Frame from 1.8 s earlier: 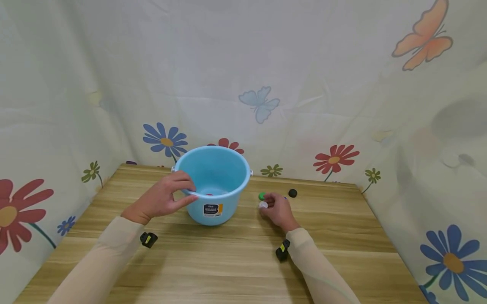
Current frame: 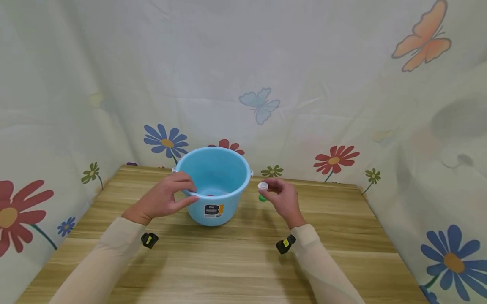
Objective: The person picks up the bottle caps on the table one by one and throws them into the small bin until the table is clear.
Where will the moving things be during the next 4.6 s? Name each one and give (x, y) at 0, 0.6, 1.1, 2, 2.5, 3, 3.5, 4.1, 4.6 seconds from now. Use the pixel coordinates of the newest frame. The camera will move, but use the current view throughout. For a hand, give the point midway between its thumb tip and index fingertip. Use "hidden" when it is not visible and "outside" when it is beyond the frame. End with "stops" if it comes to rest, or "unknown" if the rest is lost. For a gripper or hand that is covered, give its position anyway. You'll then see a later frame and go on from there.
white bottle cap: (263, 186) (261, 176) (256, 171) (242, 164) (237, 164) (233, 163) (231, 160) (230, 159) hidden
right hand: (256, 184) (255, 175) (250, 170) (237, 163) (231, 163) (228, 162) (226, 159) (225, 158) (231, 158)

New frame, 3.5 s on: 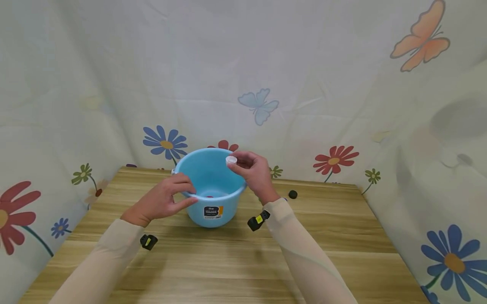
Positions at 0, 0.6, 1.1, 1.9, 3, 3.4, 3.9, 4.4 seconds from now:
right hand: (226, 159) (225, 159) (231, 158) (261, 169) (276, 185) (278, 191) (277, 195) (277, 198)

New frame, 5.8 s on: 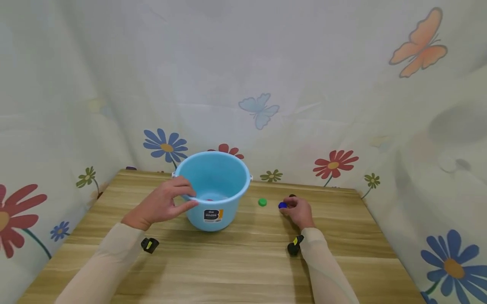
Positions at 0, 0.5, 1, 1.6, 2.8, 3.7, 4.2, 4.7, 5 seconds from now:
blue bottle cap: (282, 205) (282, 205) (282, 205) (280, 200) (273, 190) (256, 174) (248, 169) (240, 165) (238, 164)
right hand: (277, 204) (276, 203) (276, 202) (274, 197) (267, 187) (252, 172) (244, 168) (237, 164) (233, 163)

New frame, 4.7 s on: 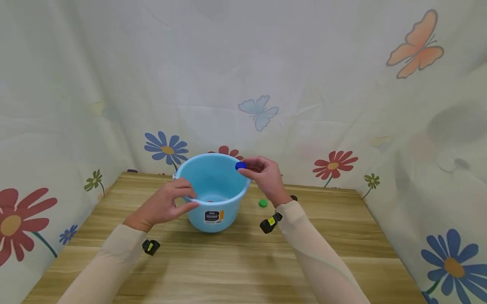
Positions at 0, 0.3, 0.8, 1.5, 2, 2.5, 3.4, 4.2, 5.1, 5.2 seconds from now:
blue bottle cap: (240, 166) (238, 165) (233, 165) (230, 165) hidden hidden hidden hidden hidden hidden
right hand: (237, 165) (234, 164) (230, 163) (226, 163) (233, 162) (253, 167) (279, 181) (289, 191) (288, 195) (288, 195)

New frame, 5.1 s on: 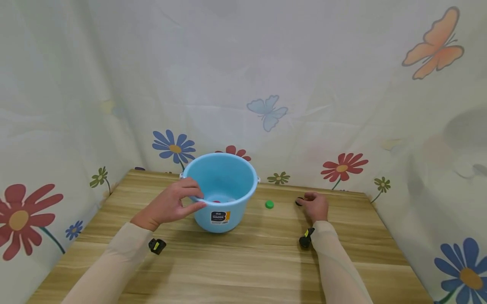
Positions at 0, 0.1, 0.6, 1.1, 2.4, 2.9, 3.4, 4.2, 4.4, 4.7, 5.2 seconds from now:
black bottle cap: (299, 201) (299, 201) (300, 201) (302, 200) (300, 191) (293, 187) (286, 182) (271, 179) (269, 178) (264, 177) (255, 173)
right hand: (294, 196) (294, 196) (294, 198) (294, 197) (292, 188) (286, 185) (279, 181) (265, 178) (263, 177) (258, 176) (249, 172)

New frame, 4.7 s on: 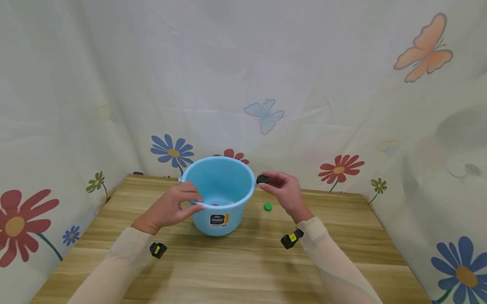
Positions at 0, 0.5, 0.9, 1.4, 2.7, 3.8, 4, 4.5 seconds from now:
black bottle cap: (262, 179) (253, 175) (246, 172) (243, 171) (238, 186) hidden hidden hidden
right hand: (256, 179) (247, 174) (240, 171) (236, 171) (235, 170) (263, 178) (265, 181) (264, 191)

